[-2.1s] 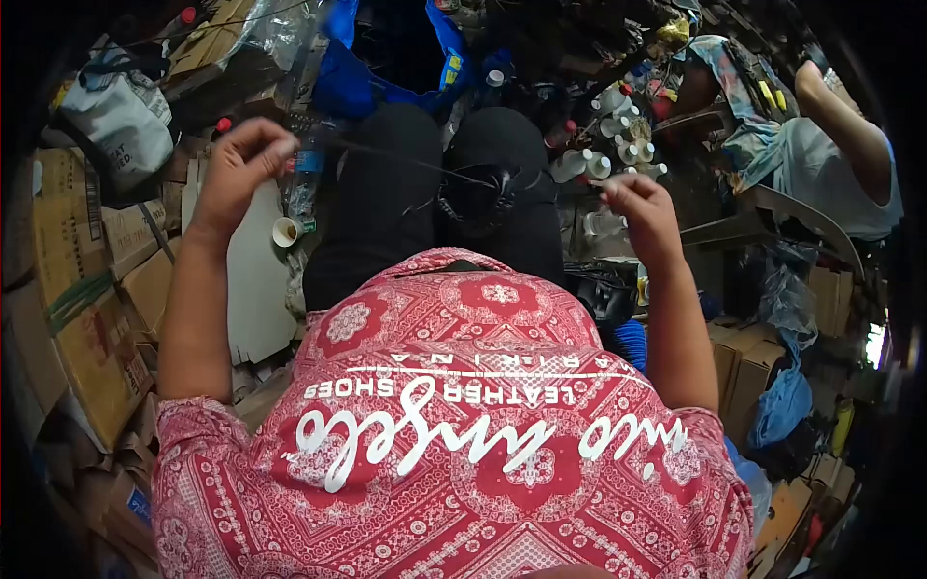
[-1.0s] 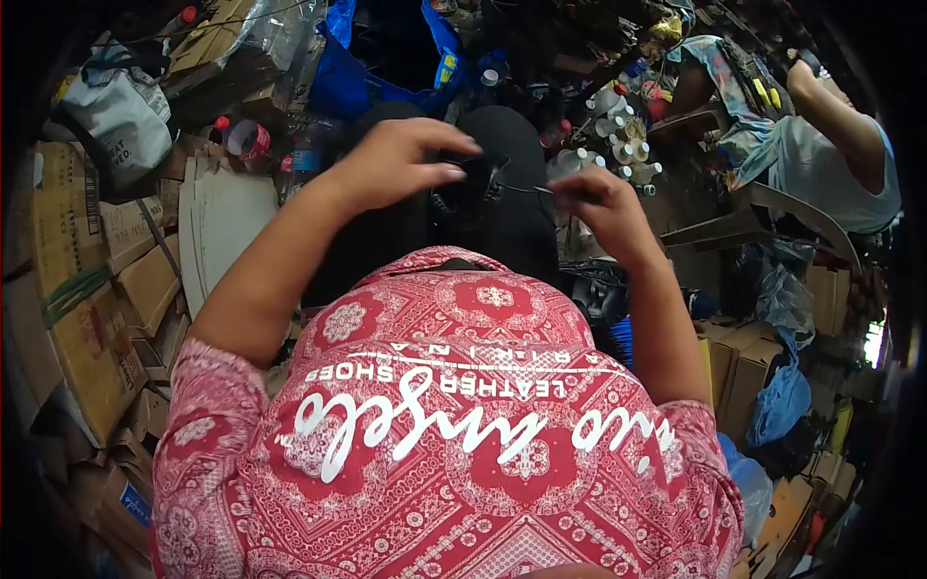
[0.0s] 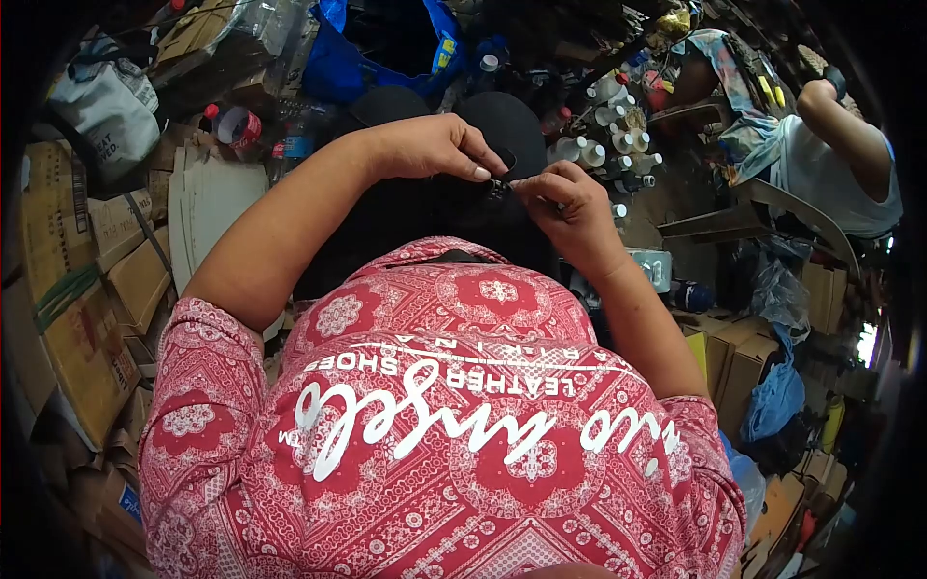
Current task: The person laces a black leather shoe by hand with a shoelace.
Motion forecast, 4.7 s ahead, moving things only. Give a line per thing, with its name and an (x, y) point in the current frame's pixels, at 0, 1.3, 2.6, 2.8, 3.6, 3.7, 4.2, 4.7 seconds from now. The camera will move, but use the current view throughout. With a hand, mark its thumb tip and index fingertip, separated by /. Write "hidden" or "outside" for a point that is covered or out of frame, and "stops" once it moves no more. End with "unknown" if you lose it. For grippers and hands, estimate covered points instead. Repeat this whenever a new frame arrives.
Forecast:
thin black lace: (507, 184) (467, 160) (517, 184) (526, 190) (513, 188) (510, 181) stops
left hand: (486, 184)/(500, 177) (310, 38)/(312, 78) (517, 173)/(508, 160) (513, 170)/(501, 160) (498, 166)/(506, 165) (499, 165)/(507, 164) (497, 169)/(508, 167) (496, 173)/(511, 168)
right hand: (529, 204)/(517, 189) (602, 242)/(618, 254) (528, 207)/(538, 207) (583, 202)/(599, 221) (536, 195)/(526, 181) (532, 199)/(525, 186) (535, 188)/(523, 178) (535, 190)/(522, 182)

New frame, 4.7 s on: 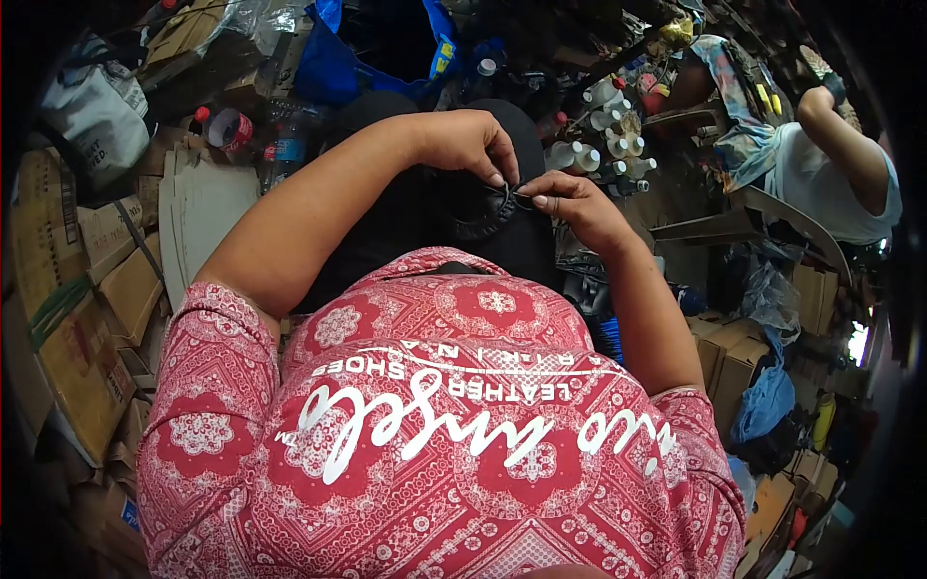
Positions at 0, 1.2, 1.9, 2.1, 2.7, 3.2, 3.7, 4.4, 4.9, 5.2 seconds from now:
thin black lace: (510, 193) (499, 193) (503, 196) (501, 197) (505, 195) (507, 192) (524, 208) (497, 189) (487, 188) (477, 187)
left hand: (496, 187)/(511, 181) (462, 185)/(481, 180) (465, 194)/(486, 186) (461, 195)/(483, 189) (486, 197)/(490, 188) (471, 188)/(470, 181) (485, 195)/(489, 190) (446, 193)/(451, 189) (284, 51)/(303, 68) (297, 192)/(293, 181)
right hand: (534, 204)/(521, 195) (538, 206)/(517, 196) (533, 220)/(516, 201) (533, 220)/(516, 199) (521, 210)/(512, 194) (533, 202)/(537, 201) (588, 206)/(586, 207) (534, 208)/(526, 205) (624, 128)/(596, 127) (568, 228)/(567, 220)

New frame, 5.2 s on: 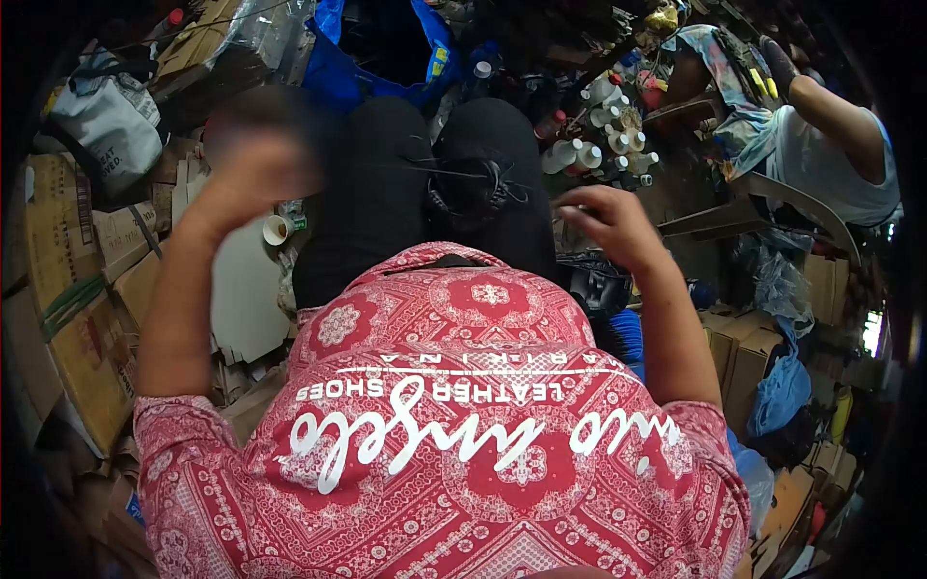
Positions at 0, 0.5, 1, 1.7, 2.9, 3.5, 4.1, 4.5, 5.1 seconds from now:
thin black lace: (471, 174) (453, 159) (503, 171) (497, 185) (452, 156) (475, 177) (413, 168) stops
left hand: (302, 185)/(298, 175) (402, 159)/(418, 136) (482, 178)/(487, 169) (481, 188)/(492, 181) (348, 108)/(356, 114) (440, 65)/(430, 102) (306, 156)/(309, 125) (285, 148)/(302, 111) (435, 211)/(445, 186)
right hand: (564, 211)/(563, 205) (595, 231)/(571, 213) (522, 175)/(516, 164) (514, 208)/(511, 195) (726, 194)/(704, 169) (580, 252)/(597, 266) (643, 164)/(640, 148) (496, 171)/(500, 147) (499, 216)/(518, 215)

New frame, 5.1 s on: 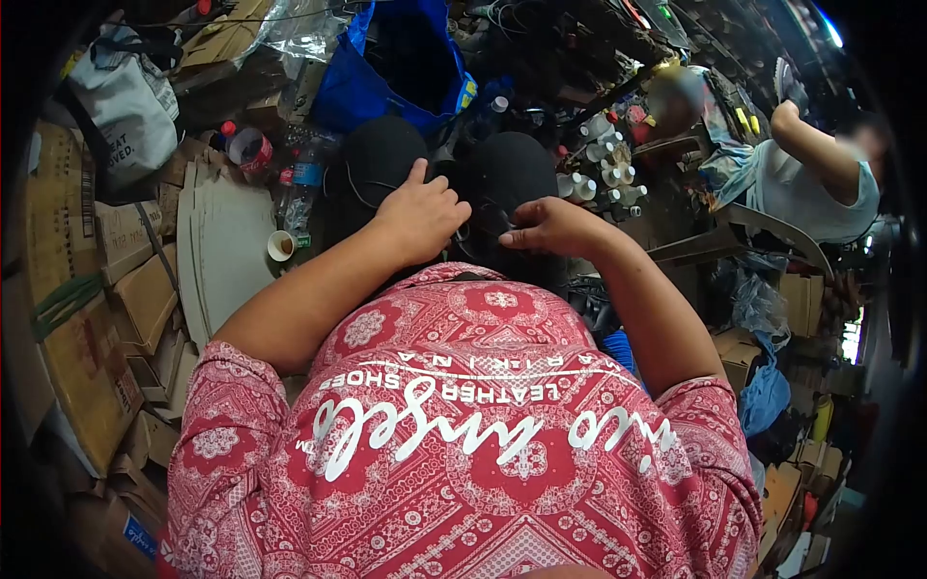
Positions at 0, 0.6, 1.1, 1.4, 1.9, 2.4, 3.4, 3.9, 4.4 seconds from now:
black leather shoe: (478, 217) (487, 141) (478, 143) (485, 148) (495, 164) (501, 159) (479, 152) (478, 158) (480, 168)
thin black lace: (362, 188) (554, 227) (546, 229) (550, 232) (558, 237) (560, 234) (537, 210) (547, 216) (480, 185)
left hand: (440, 238)/(450, 215) (426, 170)/(433, 147) (411, 134)/(412, 134) (469, 145)/(449, 144) (481, 133)/(470, 160) (463, 179)/(467, 159) (437, 182)/(439, 173) (444, 192)/(444, 187) (473, 207)/(467, 196)
right hand: (502, 246)/(518, 245) (533, 181)/(544, 197) (519, 175)/(526, 191) (523, 177)/(529, 192) (531, 185)/(534, 198) (539, 182)/(541, 197) (516, 176)/(522, 187) (506, 177)/(514, 177) (495, 179)/(506, 184)

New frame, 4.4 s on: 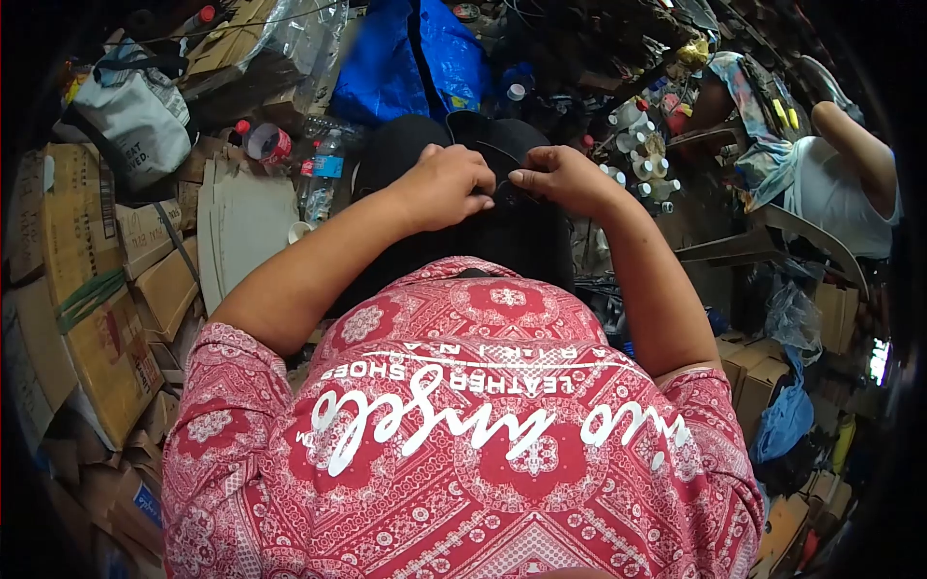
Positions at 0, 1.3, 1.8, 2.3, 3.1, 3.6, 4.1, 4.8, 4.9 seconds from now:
black leather shoe: (494, 168) (488, 173) (481, 174) (493, 201) (489, 194) (489, 196) (482, 191) (488, 185) (488, 185)
thin black lace: (498, 185) (436, 196) (516, 191) (528, 209) (514, 189) (510, 190) (505, 173) (508, 185) (508, 185)
left hand: (487, 208)/(481, 197) (412, 94)/(438, 88) (510, 176)/(508, 170) (509, 186)/(519, 182) (511, 183)/(520, 178) (504, 184)/(519, 181) (478, 162)/(503, 155) (476, 179)/(494, 174) (476, 181)/(494, 175)
right hand: (511, 180)/(524, 185) (523, 201)/(536, 206) (571, 215)/(571, 221) (552, 214)/(540, 203) (534, 210)/(531, 200) (539, 202)/(527, 194) (526, 197)/(525, 188) (549, 205)/(523, 191) (547, 202)/(522, 190)

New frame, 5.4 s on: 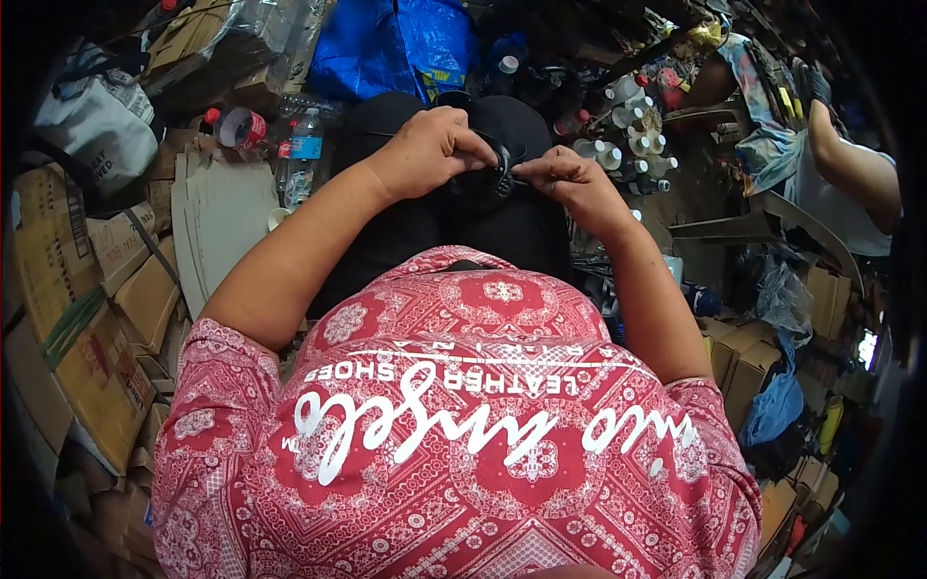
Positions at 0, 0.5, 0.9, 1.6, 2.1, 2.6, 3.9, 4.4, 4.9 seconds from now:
thin black lace: (505, 168) (497, 168) (505, 173) (522, 179) (532, 190) (505, 165) (474, 177) (452, 160) (507, 179)
left hand: (474, 165)/(490, 160) (462, 169)/(480, 157) (490, 171)/(493, 161) (489, 170)/(483, 166) (517, 184)/(486, 169) (485, 169)/(485, 163) (445, 185)/(453, 182) (327, 168)/(327, 170) (361, 183)/(350, 175)
right hand: (541, 188)/(517, 172) (523, 193)/(511, 171) (514, 182)/(512, 173) (542, 211)/(546, 207) (576, 187)/(579, 187) (534, 184)/(527, 180) (484, 165)/(497, 164) (506, 154)/(505, 149) (586, 217)/(579, 203)

